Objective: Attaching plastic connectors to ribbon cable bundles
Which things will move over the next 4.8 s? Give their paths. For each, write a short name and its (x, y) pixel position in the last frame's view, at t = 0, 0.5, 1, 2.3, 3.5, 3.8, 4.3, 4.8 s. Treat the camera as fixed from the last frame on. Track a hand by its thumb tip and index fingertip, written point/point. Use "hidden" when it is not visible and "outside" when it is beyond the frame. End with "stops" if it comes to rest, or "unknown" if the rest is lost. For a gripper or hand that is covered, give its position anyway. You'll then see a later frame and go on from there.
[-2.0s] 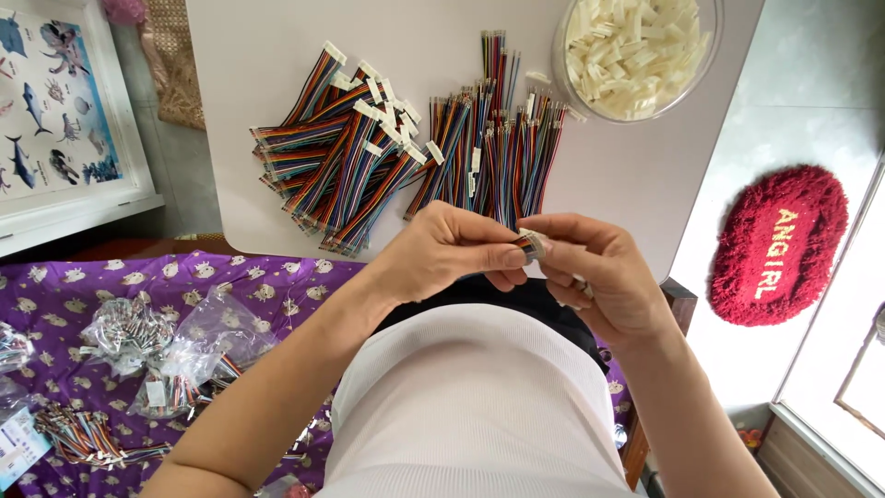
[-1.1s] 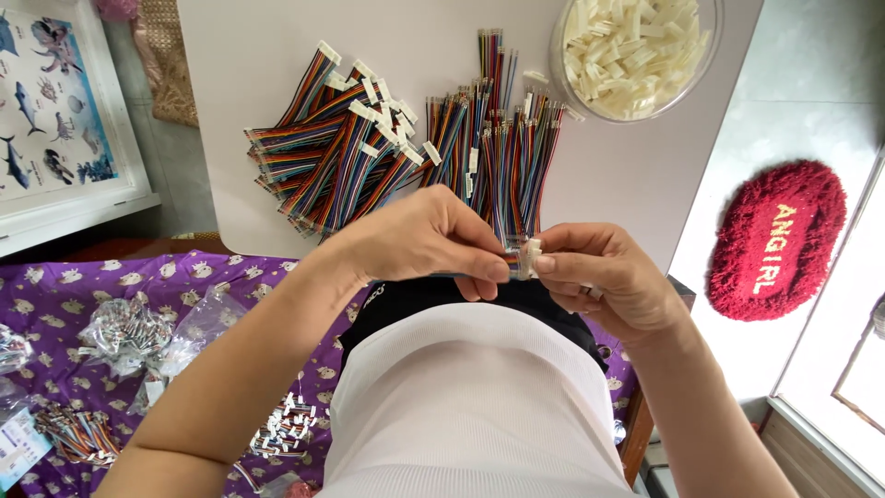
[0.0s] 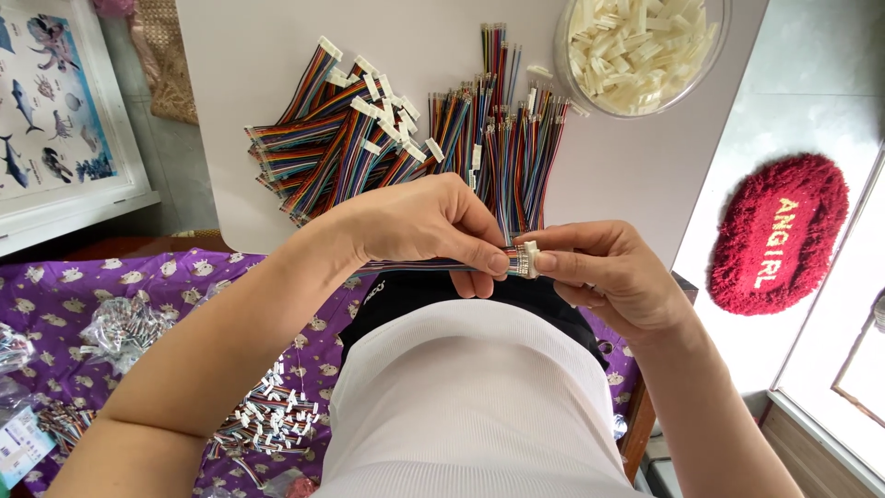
rainbow ribbon cable: (442, 264) (441, 269) (441, 268) (461, 271) (500, 261) (503, 255) (415, 201) hidden
white plastic connector: (531, 259) (532, 258) (533, 262) (513, 260) (522, 261) (522, 251) (530, 231) hidden
handful of white connectors: hidden hidden hidden (562, 262) (565, 263) (559, 254) (569, 284) hidden
left hand: (507, 272)/(518, 267) (509, 274)/(519, 269) (506, 273)/(518, 268) (500, 264)/(501, 278) (496, 248)/(502, 262) (495, 245)/(503, 257) (506, 233)/(507, 232) (394, 133)/(387, 113)
right hand: (537, 266)/(521, 239) (538, 268)/(520, 237) (536, 269)/(520, 242) (509, 260)/(508, 245) (517, 262)/(519, 243) (518, 251)/(515, 237) (532, 231)/(523, 221) (515, 226)/(538, 223)

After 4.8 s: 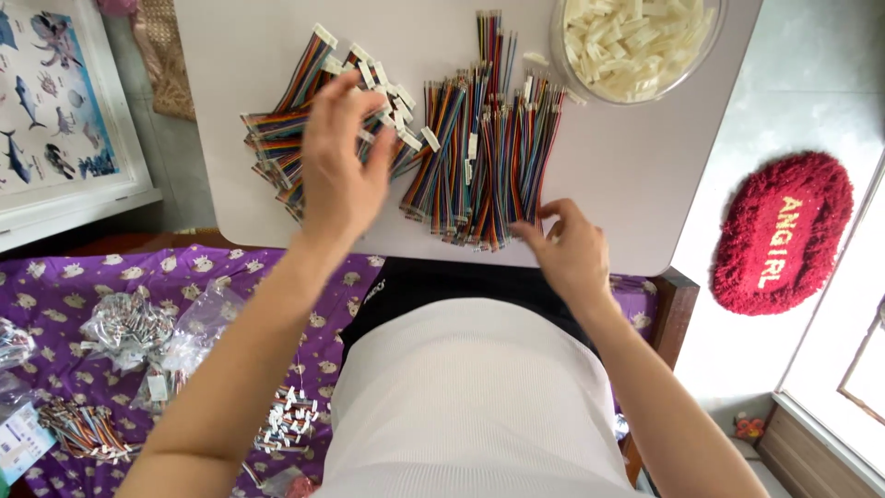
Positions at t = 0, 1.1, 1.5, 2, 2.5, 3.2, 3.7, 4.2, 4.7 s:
rainbow ribbon cable: hidden (533, 151) (501, 172) (479, 259) (478, 261) (462, 249) (451, 264) (441, 267) (436, 269)
white plastic connector: hidden hidden hidden hidden hidden hidden (517, 225) (508, 234) (525, 254)
handful of white connectors: hidden hidden hidden hidden (582, 275) (559, 237) (560, 260) hidden hidden
left hand: (395, 131)/(388, 111) (529, 215)/(537, 215) (522, 192)/(534, 199) (546, 231)/(540, 239) (535, 234)/(541, 236) (511, 217)/(519, 222) (502, 241)/(515, 240) (503, 258)/(512, 258) (508, 273)/(514, 272)
right hand: (516, 224)/(538, 222) (541, 239)/(511, 249) (510, 261)/(504, 276) (558, 197)/(536, 197) (572, 197)/(526, 200) (574, 200)/(533, 178) (529, 225)/(512, 208) (517, 245)/(505, 226) (536, 260)/(518, 238)

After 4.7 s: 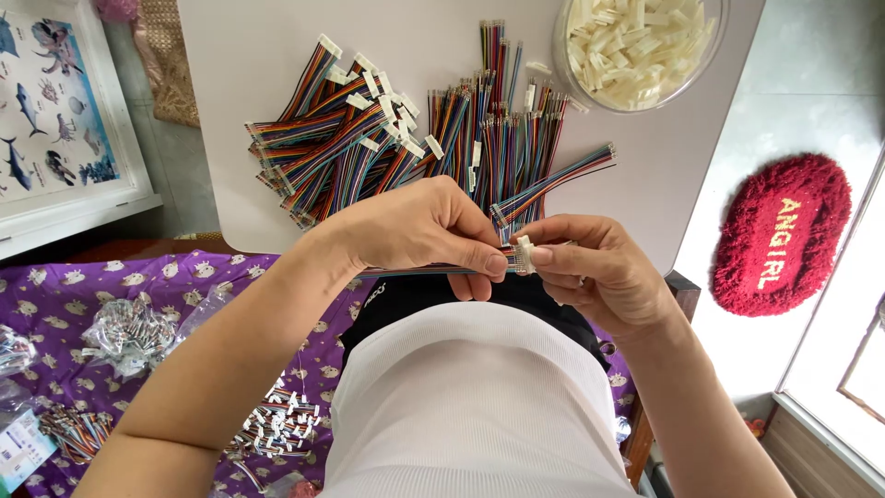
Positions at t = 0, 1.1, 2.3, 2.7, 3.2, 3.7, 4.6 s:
rainbow ribbon cable: (436, 270) (499, 255) (356, 164) stops
rainbow ribbon cable: (553, 181) (553, 181) (562, 175) (565, 150) (518, 127) (482, 133) (494, 258)
white plastic connector: (524, 255) (516, 246) (428, 141) stops
handful of white connectors: hidden (564, 243) (605, 233) (545, 267) hidden hidden hidden
left hand: (508, 274)/(513, 273) (499, 257)/(503, 272) (523, 203)/(521, 191) (529, 205)/(547, 200) (529, 205)/(545, 203) (528, 203)/(540, 189) (550, 225)/(553, 226)
right hand: (536, 261)/(518, 238) (514, 255)/(517, 233) (597, 187)/(579, 198) (533, 234)/(523, 245) (520, 219)/(519, 227) (517, 223)/(516, 225) (571, 176)/(543, 181)

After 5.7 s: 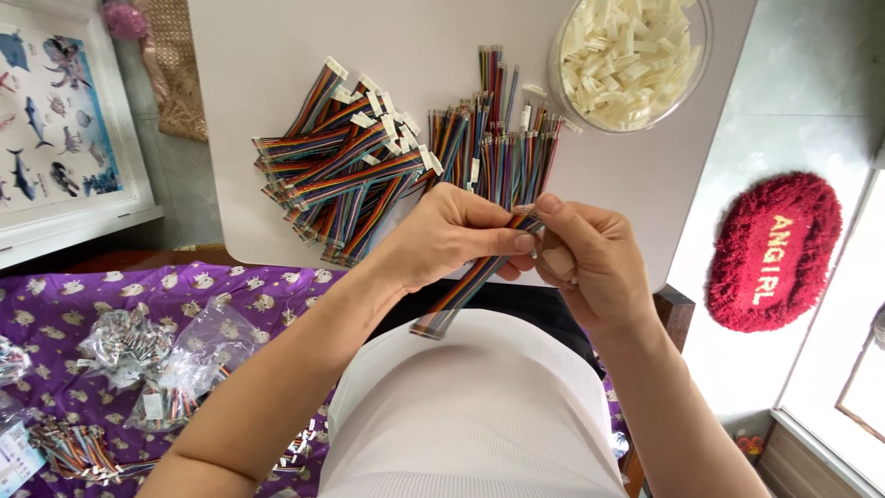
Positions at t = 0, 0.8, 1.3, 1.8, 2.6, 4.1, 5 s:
rainbow ribbon cable: (478, 274) (455, 263) (454, 271) (439, 266) (437, 263) (491, 254) (419, 230)
white plastic connector: hidden (544, 209) (532, 242) (524, 252) (523, 256) (507, 249) (489, 203)
handful of white connectors: hidden (563, 254) (570, 267) (576, 281) (576, 284) (545, 253) hidden
left hand: (533, 246)/(533, 248) (510, 240)/(516, 244) (515, 267)/(520, 268) (501, 273)/(501, 276) (500, 271)/(499, 275) (491, 259)/(490, 275) (464, 216)/(465, 217)
right hand: (545, 193)/(529, 228) (547, 220)/(525, 187) (536, 245)/(519, 229) (533, 261)/(519, 237) (531, 260)/(516, 239) (509, 255)/(510, 238) (524, 219)/(521, 212)

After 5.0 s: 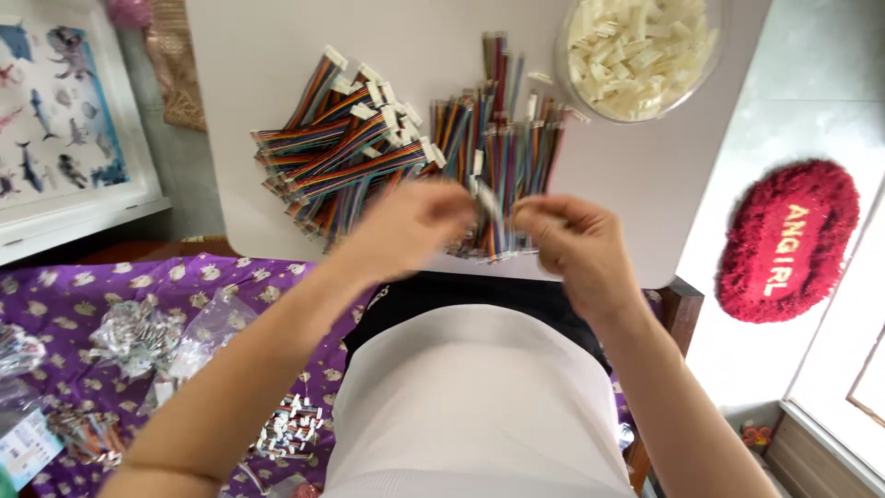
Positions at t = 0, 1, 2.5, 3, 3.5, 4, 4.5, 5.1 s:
rainbow ribbon cable: (415, 228) (332, 166) stops
rainbow ribbon cable: hidden (568, 210) (480, 199) (480, 269) (479, 265) (484, 260) (467, 253) (467, 277)
white plastic connector: (487, 201) (350, 100) stops
handful of white connectors: hidden (568, 261) hidden hidden hidden hidden (563, 232) (557, 250)
left hand: (463, 211)/(465, 212) (542, 230)/(552, 220) (476, 151)/(495, 149) (545, 231)/(544, 243) (529, 227)/(539, 226) (525, 223)/(533, 225) (515, 216)/(523, 220) (521, 256)/(533, 254)
right hand: (525, 214)/(522, 207) (536, 250)/(538, 251) (501, 283)/(489, 279) (546, 192)/(533, 210) (539, 191)/(528, 202) (540, 194)/(526, 196) (564, 200)/(526, 168) (543, 221)/(521, 185)

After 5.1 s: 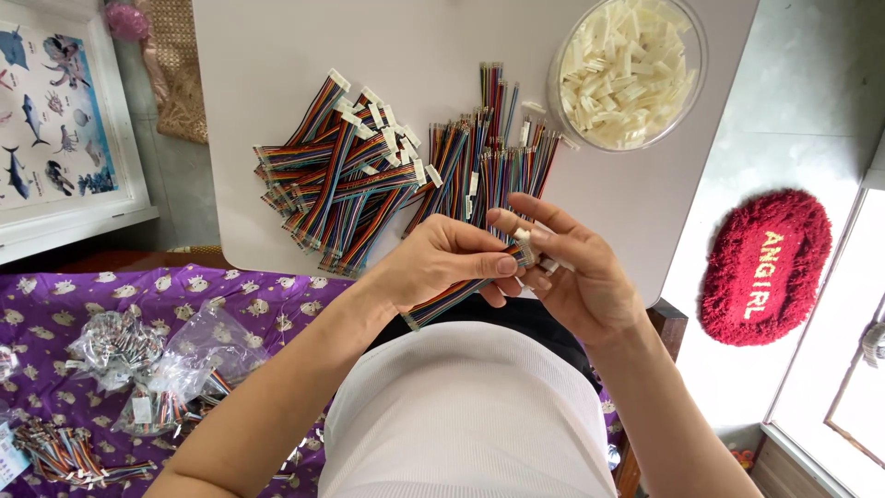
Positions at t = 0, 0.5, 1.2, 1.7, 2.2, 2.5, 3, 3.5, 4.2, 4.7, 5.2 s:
rainbow ribbon cable: (460, 289) (441, 291) (432, 274) (437, 274) (438, 274) (501, 261) (480, 230) (473, 251) (466, 269) (402, 217) (348, 173)
white plastic connector: (524, 242) (522, 259) (522, 256) (526, 256) (516, 252) (513, 255) (512, 231) (521, 242) (511, 254) (448, 185) (380, 111)
handful of white connectors: (548, 266) hidden hidden (575, 256) (564, 258) (563, 262) (556, 246) hidden hidden hidden hidden
left hand: (514, 270)/(524, 269) (508, 278)/(513, 278) (503, 269)/(504, 269) (508, 274)/(510, 273) (509, 266)/(515, 271) (505, 260)/(505, 279) (499, 240)/(489, 259) (496, 224)/(498, 234) (506, 245)/(495, 250) (403, 172)/(399, 172) (503, 275)/(499, 277)
right hand: (535, 238)/(514, 203) (534, 265)/(517, 244) (535, 261)/(522, 240) (532, 262)/(528, 243) (518, 256)/(519, 241) (510, 255)/(511, 237) (513, 235)/(514, 222) (525, 242)/(517, 229) (516, 256)/(509, 240) (485, 271)/(503, 268) (519, 268)/(510, 266)

